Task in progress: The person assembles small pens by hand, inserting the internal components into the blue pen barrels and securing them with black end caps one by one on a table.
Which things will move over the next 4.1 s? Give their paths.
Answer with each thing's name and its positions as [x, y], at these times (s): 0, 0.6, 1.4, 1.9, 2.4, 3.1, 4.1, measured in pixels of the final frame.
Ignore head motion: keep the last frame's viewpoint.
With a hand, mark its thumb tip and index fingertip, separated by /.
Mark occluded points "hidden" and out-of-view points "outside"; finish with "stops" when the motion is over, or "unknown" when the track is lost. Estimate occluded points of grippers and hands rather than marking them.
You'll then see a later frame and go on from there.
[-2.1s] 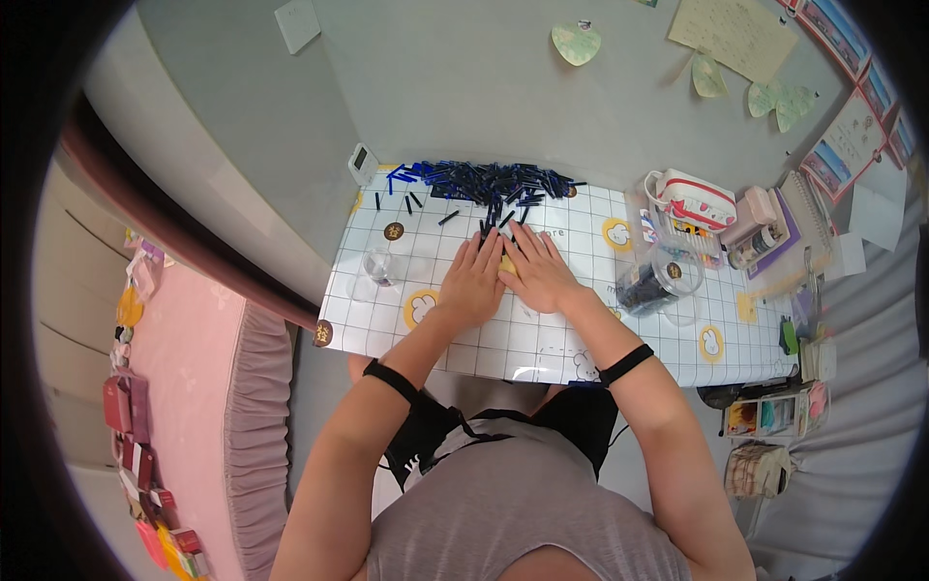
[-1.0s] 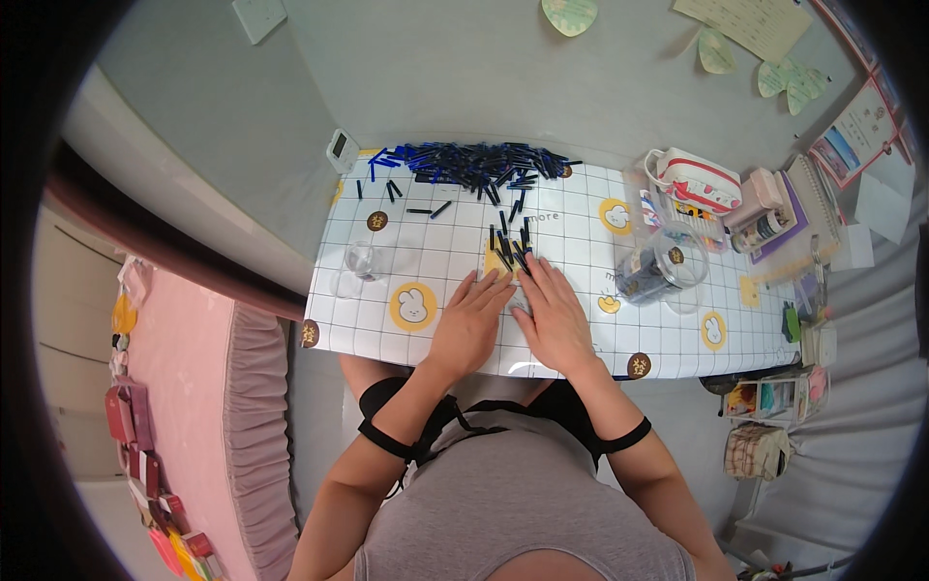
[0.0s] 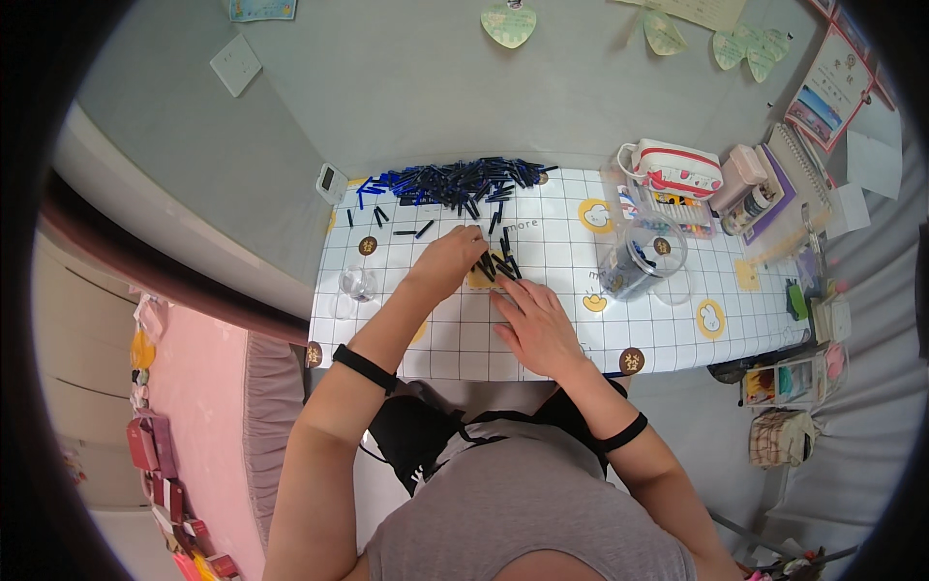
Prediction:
bunch of dark pen parts: [496, 266] [494, 276] [504, 279] [499, 274] [489, 282] [506, 313] [510, 309]
left hand: [461, 263]/[481, 251] [478, 291]/[482, 276] [497, 291]/[497, 281] [488, 279]/[487, 276] [480, 286]/[476, 282] [494, 311]/[483, 302] [510, 319]/[502, 307]
right hand: [499, 328]/[497, 299] [503, 325]/[507, 291] [522, 294]/[519, 270] [524, 279]/[523, 269] [535, 277]/[535, 269] [522, 326]/[520, 304] [570, 323]/[554, 314]

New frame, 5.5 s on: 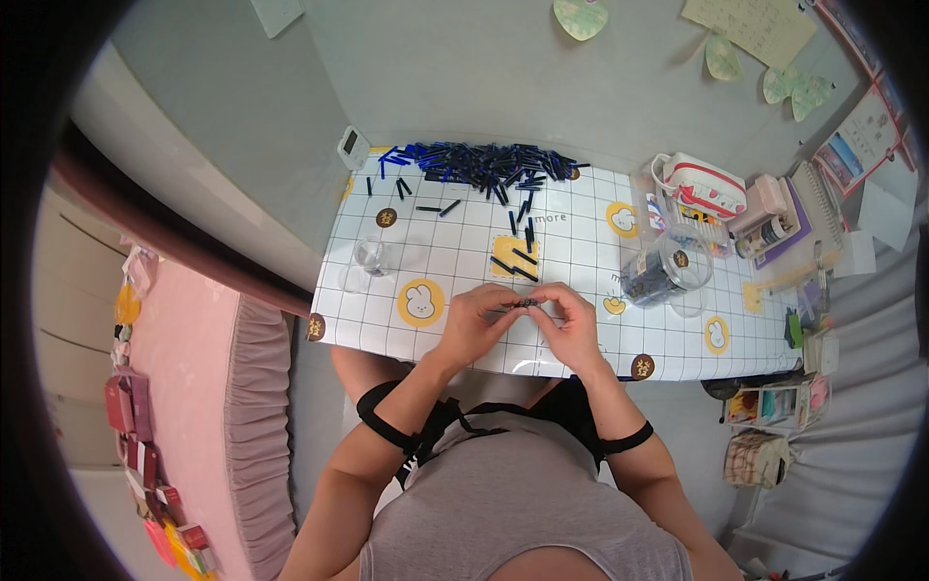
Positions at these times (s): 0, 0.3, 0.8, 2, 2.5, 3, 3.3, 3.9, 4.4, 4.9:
bunch of dark pen parts: [523, 302] [523, 304] [521, 303] [523, 307] [523, 306] [530, 317] [634, 299] [690, 261] hidden hidden
left hand: [520, 313]/[520, 301] [515, 313]/[520, 298] [514, 312]/[519, 295] [516, 315]/[519, 300] [515, 314]/[519, 300] [524, 320]/[526, 308] [626, 306]/[638, 290] [677, 266]/[687, 253] [484, 256]/[501, 240] [504, 281]/[505, 268]
right hand: [530, 309]/[533, 296] [528, 312]/[532, 300] [526, 312]/[526, 293] [527, 313]/[530, 297] [525, 312]/[528, 297] [536, 320]/[540, 311] [634, 303]/[648, 289] [691, 271]/[695, 255] [575, 296]/[578, 272] [529, 277]/[523, 261]

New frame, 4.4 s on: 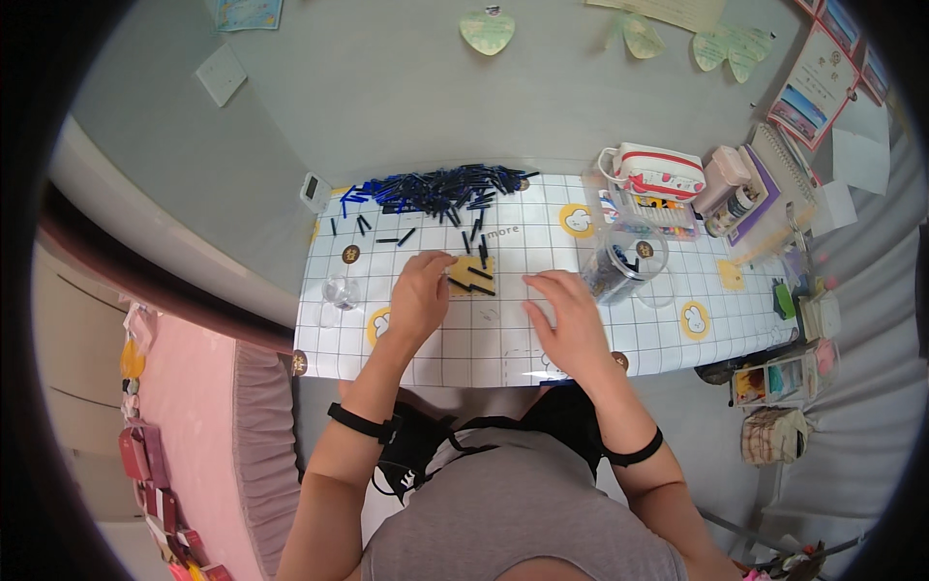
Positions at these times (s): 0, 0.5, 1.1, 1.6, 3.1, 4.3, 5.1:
bunch of dark pen parts: [475, 280] [478, 285] [481, 287] [486, 286] [499, 281] [493, 289] [483, 309]
left hand: [444, 278]/[458, 260] [470, 299]/[468, 286] [482, 299]/[469, 286] [490, 297]/[469, 292] [500, 287]/[486, 280] [487, 300]/[487, 289] [477, 317]/[477, 304]
right hand: [532, 304]/[532, 280] [494, 291]/[486, 277] [497, 272]/[487, 261] [524, 273]/[518, 271] [504, 297]/[513, 277] [530, 298]/[529, 288] [490, 316]/[490, 303]

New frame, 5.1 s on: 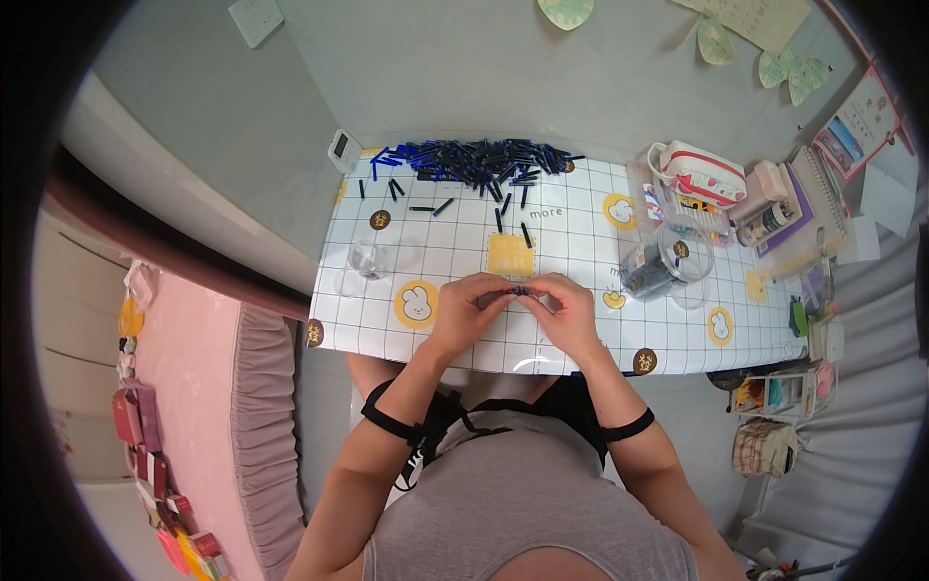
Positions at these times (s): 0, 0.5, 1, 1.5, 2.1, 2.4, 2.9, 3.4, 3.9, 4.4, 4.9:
bunch of dark pen parts: [518, 290] [519, 291] [523, 292] [521, 301] [674, 268] [692, 253] [687, 261] hidden hidden hidden hidden
bunch of dark pen parts: [511, 219] [511, 219] [511, 219] [511, 219] [511, 219] [511, 219] [511, 219] [512, 217] [512, 215] [514, 235] [505, 256]
left hand: [510, 298]/[512, 285] [511, 298]/[515, 283] [513, 300]/[517, 285] [513, 308]/[515, 297] [662, 274]/[680, 262] [688, 263]/[701, 246] [678, 267]/[684, 252] [528, 206]/[534, 191] [490, 214]/[512, 205] [497, 231]/[510, 230] [493, 265]/[492, 257]
right hand: [523, 299]/[526, 286] [522, 301]/[523, 282] [521, 301]/[524, 283] [524, 305]/[528, 294] [673, 275]/[680, 263] [696, 263]/[704, 244] [694, 266]/[700, 252] [606, 267]/[609, 250] [527, 241]/[534, 234] [547, 221]/[545, 210] [532, 211]/[523, 202]

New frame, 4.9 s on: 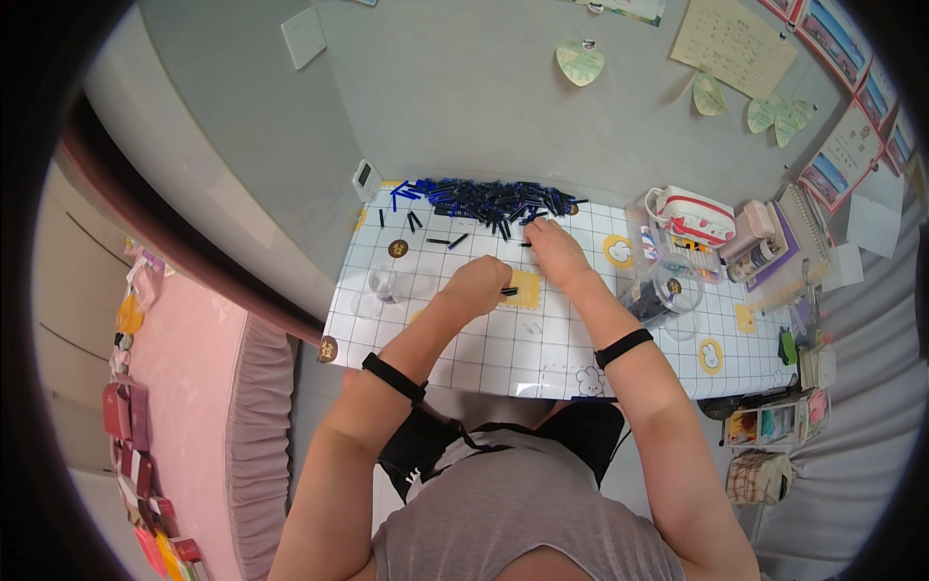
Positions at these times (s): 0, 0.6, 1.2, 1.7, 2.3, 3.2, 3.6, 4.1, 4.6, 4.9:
bunch of dark pen parts: [509, 290] [511, 293] [522, 311] [521, 311] [522, 312] [523, 319] [523, 319] [525, 320] [634, 300] [690, 288]
left hand: [499, 298]/[498, 290] [506, 305]/[502, 295] [517, 321]/[514, 310] [517, 321]/[518, 308] [517, 321]/[521, 307] [516, 325]/[521, 311] [516, 326]/[521, 312] [522, 324]/[525, 312] [621, 305]/[640, 288] [675, 292]/[691, 277]
right hand: [536, 249]/[528, 240] [532, 302]/[534, 294] [527, 321]/[530, 309] [527, 319]/[529, 308] [525, 321]/[530, 308] [524, 324]/[528, 313] [523, 324]/[528, 314] [532, 323]/[535, 316] [631, 307]/[644, 293] [684, 297]/[698, 278]

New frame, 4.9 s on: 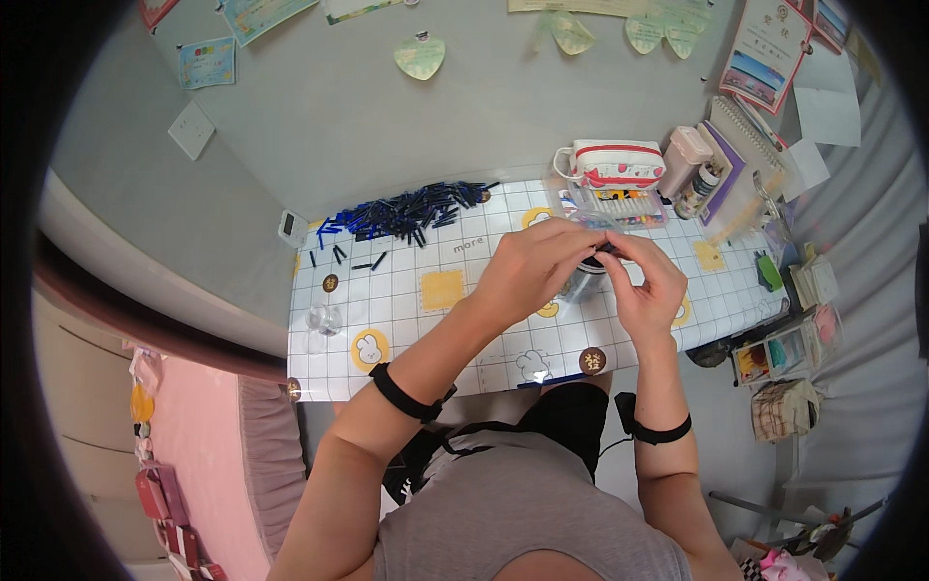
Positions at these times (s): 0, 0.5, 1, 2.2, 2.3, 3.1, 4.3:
bunch of dark pen parts: hidden hidden hidden [413, 264] [414, 265] [451, 301] [478, 304]
left hand: [587, 255]/[599, 233] [591, 253]/[595, 241] [583, 253]/[587, 238] [405, 282]/[401, 258] [404, 282]/[402, 259] [440, 303]/[441, 300] [471, 315]/[463, 305]
right hand: [604, 256]/[610, 232] [611, 249]/[612, 232] [613, 247]/[609, 234] [436, 282]/[436, 250] [438, 285]/[437, 253] [472, 305]/[468, 309] [490, 318]/[496, 303]

